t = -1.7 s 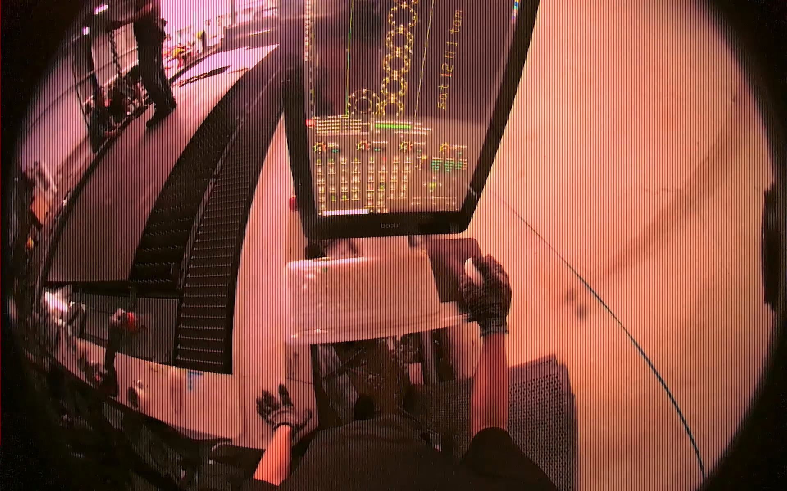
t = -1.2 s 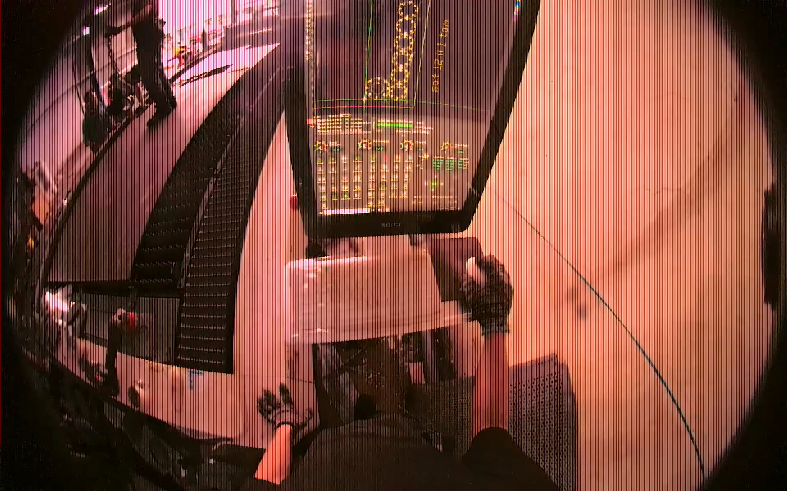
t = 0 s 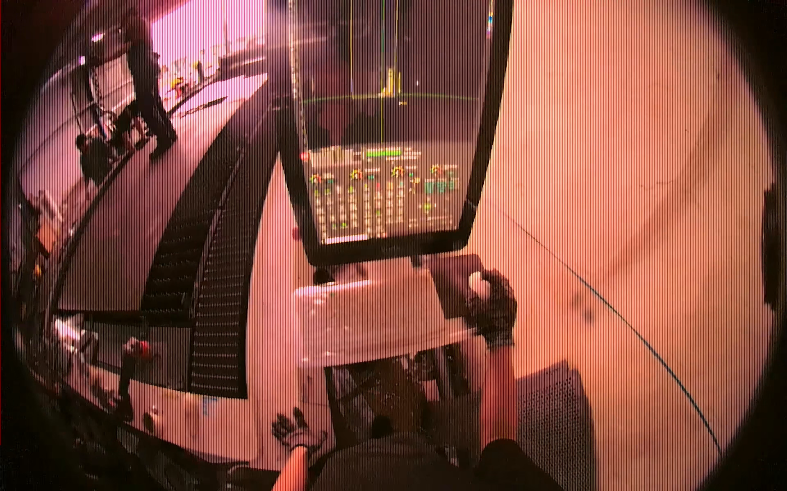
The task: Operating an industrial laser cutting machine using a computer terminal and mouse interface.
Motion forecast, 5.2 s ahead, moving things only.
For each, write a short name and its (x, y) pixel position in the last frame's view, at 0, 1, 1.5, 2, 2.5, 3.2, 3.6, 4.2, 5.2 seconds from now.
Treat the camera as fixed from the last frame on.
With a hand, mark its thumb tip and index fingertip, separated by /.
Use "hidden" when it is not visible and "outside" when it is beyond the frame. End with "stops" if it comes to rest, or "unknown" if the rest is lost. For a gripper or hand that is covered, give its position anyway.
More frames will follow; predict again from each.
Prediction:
black and white oval remote control: hidden hidden hidden hidden hidden (166, 404) (156, 407) (168, 418) (174, 423)
left hand: (328, 432)/(293, 408) (333, 430)/(301, 408) (335, 428)/(304, 408) (297, 432)/(293, 421) (205, 424)/(182, 404) (151, 395)/(162, 382) (136, 398)/(146, 382) (147, 410)/(159, 392) (159, 424)/(173, 398)
right hand: (471, 293)/(484, 278) (479, 285)/(493, 267) (495, 274)/(510, 262) (308, 396)/(325, 370) (213, 431)/(224, 418) (173, 396)/(175, 398) (160, 391)/(167, 393) (169, 408)/(179, 403) (178, 411)/(185, 394)

